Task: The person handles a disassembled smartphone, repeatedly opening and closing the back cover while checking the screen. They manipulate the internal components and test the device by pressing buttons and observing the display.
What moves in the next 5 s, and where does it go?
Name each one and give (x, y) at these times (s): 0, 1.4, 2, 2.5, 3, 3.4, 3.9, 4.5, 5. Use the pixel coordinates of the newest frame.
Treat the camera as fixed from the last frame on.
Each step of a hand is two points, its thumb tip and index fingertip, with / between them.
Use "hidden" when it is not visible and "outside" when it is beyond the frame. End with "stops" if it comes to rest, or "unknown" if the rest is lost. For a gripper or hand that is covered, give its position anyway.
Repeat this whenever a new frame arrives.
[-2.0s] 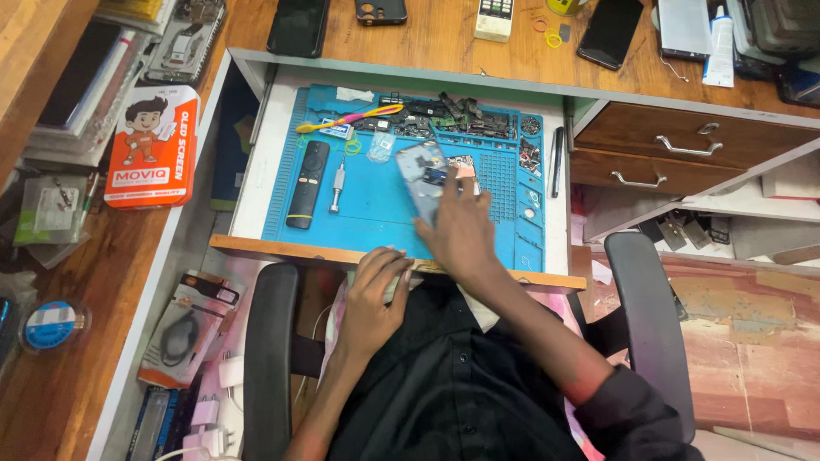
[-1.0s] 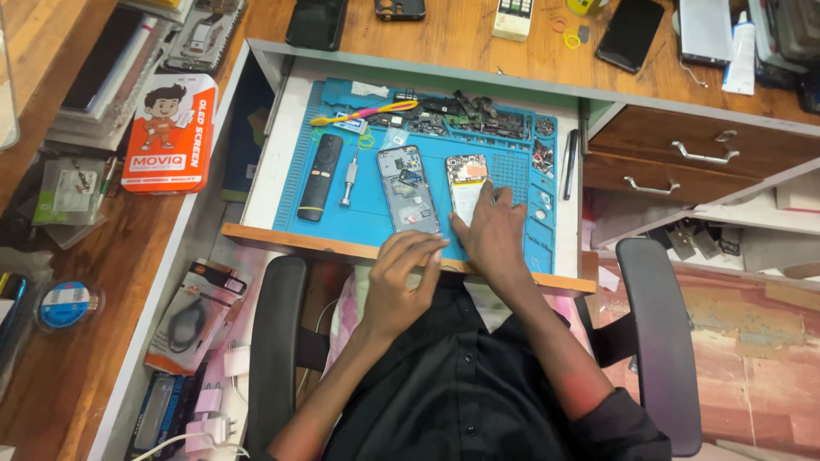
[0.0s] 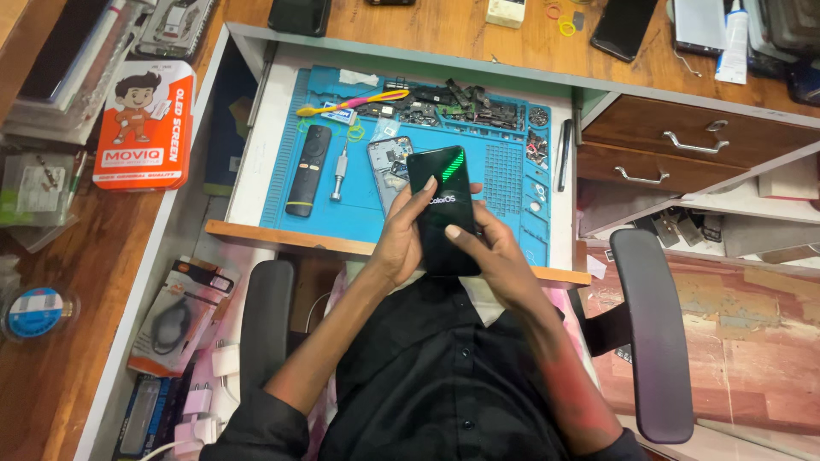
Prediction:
smartphone with exposed battery: (443, 211) (467, 237) (456, 230) (455, 232) (454, 231) (471, 233) (468, 232) (457, 225) (398, 219)
left hand: (427, 186)/(450, 174) (461, 217)/(445, 225) (444, 206)/(450, 206) (448, 210)/(450, 211) (421, 197)/(443, 211) (442, 212)/(452, 228) (437, 215)/(452, 219) (424, 195)/(444, 208) (391, 182)/(417, 191)
right hand: (450, 231)/(442, 204) (479, 211)/(490, 224) (506, 204)/(499, 182) (474, 224)/(464, 215) (468, 234)/(456, 217) (490, 217)/(465, 218) (484, 218)/(463, 209) (488, 228)/(457, 210) (456, 297)/(429, 246)

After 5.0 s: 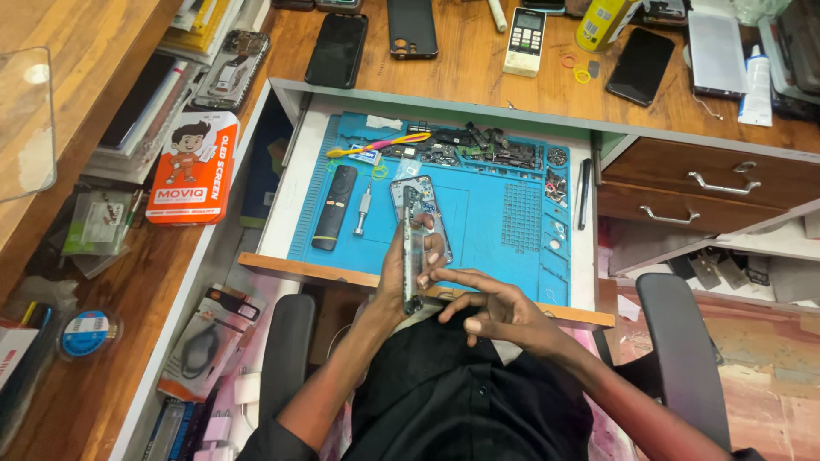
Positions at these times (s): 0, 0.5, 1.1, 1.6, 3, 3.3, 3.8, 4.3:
smartphone with exposed battery: (411, 250) (426, 251) (438, 233) (453, 244) (453, 275) (451, 272) (446, 276) (467, 266)
left hand: (405, 215)/(431, 224) (412, 213)/(428, 242) (431, 229)/(427, 195) (404, 221)/(443, 203) (452, 259)/(430, 195) (455, 256)/(439, 207) (457, 259)/(439, 210) (470, 261)/(454, 228)
right hand: (466, 325)/(441, 275) (450, 333)/(435, 276) (465, 293)/(457, 259) (483, 275)/(467, 275) (459, 353)/(436, 320) (453, 347)/(440, 319) (449, 339)/(438, 300) (457, 328)/(460, 267)

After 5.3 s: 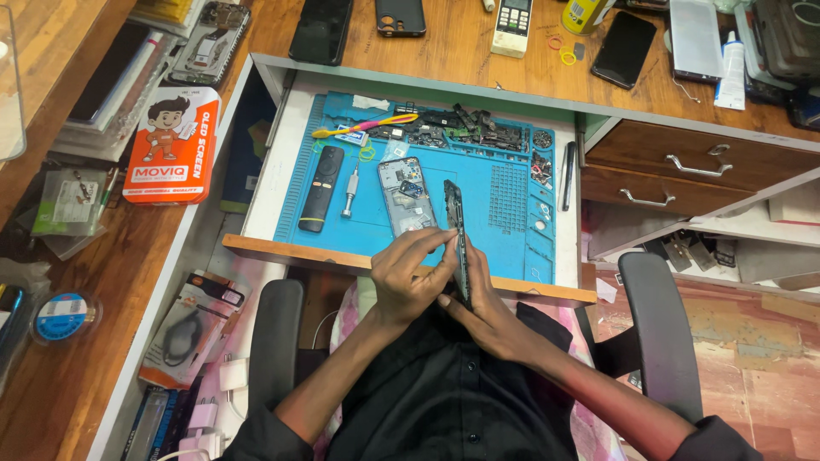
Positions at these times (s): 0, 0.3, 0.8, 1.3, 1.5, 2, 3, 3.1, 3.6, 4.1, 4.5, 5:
smartphone with exposed battery: (457, 243) (457, 247) (453, 247) (451, 246) (451, 245) (450, 248) (446, 247) (445, 246) (446, 245) (443, 253) (435, 263) (462, 297)
left hand: (453, 240)/(448, 231) (454, 242)/(444, 233) (448, 237)/(441, 226) (441, 235)/(438, 225) (442, 236)/(438, 226) (447, 237)/(443, 223) (435, 231)/(428, 220) (438, 231)/(432, 221) (440, 235)/(437, 223) (439, 230)/(427, 190) (434, 234)/(446, 224) (475, 275)/(485, 257)
right hand: (439, 298)/(462, 233) (444, 305)/(461, 237) (457, 316)/(456, 244) (466, 316)/(457, 244) (472, 317)/(456, 244) (460, 316)/(458, 249) (458, 310)/(448, 247) (461, 309)/(448, 247) (467, 304)/(448, 250) (465, 299)/(442, 279) (499, 254)/(502, 252) (505, 271)/(513, 253)

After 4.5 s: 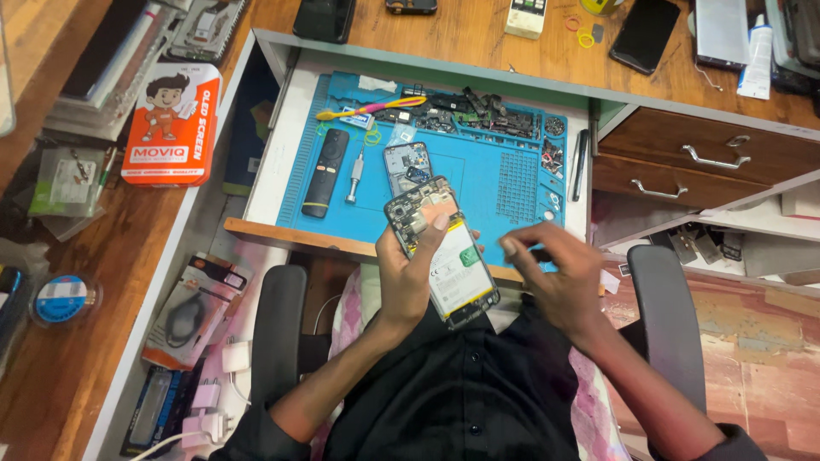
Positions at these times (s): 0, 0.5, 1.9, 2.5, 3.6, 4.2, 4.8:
smartphone with exposed battery: (442, 254) (470, 291) (449, 283) (454, 248) (477, 253) (444, 243) (405, 244)
left hand: (442, 223)/(454, 213) (485, 268)/(496, 249) (447, 236)/(464, 225) (453, 216)/(453, 204) (492, 259)/(475, 241) (428, 214)/(442, 209) (392, 194)/(443, 181)
right hand: (507, 246)/(511, 244) (515, 265)/(525, 246) (699, 158)/(673, 189) (533, 231)/(533, 215) (497, 258)/(511, 253) (587, 223)/(576, 246) (673, 174)/(681, 172)

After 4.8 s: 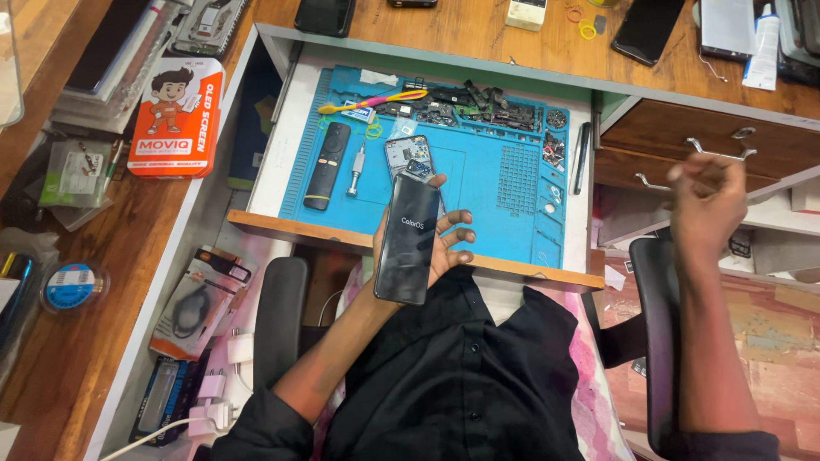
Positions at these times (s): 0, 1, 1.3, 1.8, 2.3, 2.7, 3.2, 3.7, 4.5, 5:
smartphone with exposed battery: (407, 239) (467, 252) (480, 244) (474, 247) (471, 248) (472, 250) (472, 249) (474, 248) stops
small black camera lens cover: (418, 168) (418, 168) (418, 168) (418, 168) (418, 168) (418, 168) (418, 173) (414, 172) (444, 196) (448, 202)
left hand: (394, 190)/(445, 176) (447, 199)/(492, 192) (456, 192)/(494, 192) (479, 218)/(484, 211) (474, 213)/(481, 215) (478, 214)/(485, 215) (413, 173)/(414, 156) (422, 183)/(416, 169) (438, 201)/(443, 185) (442, 203)/(446, 192)
right hand: (679, 170)/(686, 169) (483, 259)/(488, 253) (497, 241)/(507, 207) (488, 245)/(486, 222) (486, 243)/(476, 233) (486, 242)/(473, 242) (487, 238)/(475, 246) (489, 238)/(476, 246) (491, 236)/(476, 241) (491, 235)/(478, 240)

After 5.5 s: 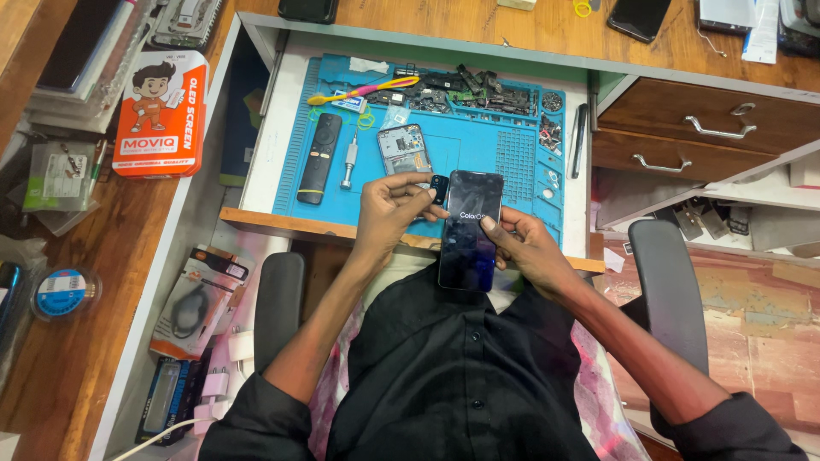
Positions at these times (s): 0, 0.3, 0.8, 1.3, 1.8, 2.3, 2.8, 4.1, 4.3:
small black camera lens cover: (438, 190) (439, 187) (418, 191) (411, 196) (414, 198) (409, 182) (414, 180) stops
left hand: (433, 192)/(437, 178) (430, 193)/(437, 178) (416, 169)/(437, 180) (400, 160)/(441, 169) (405, 179)/(428, 168) (421, 192)/(420, 161) (431, 189)/(418, 157) (434, 192)/(423, 163) (434, 193)/(423, 164)

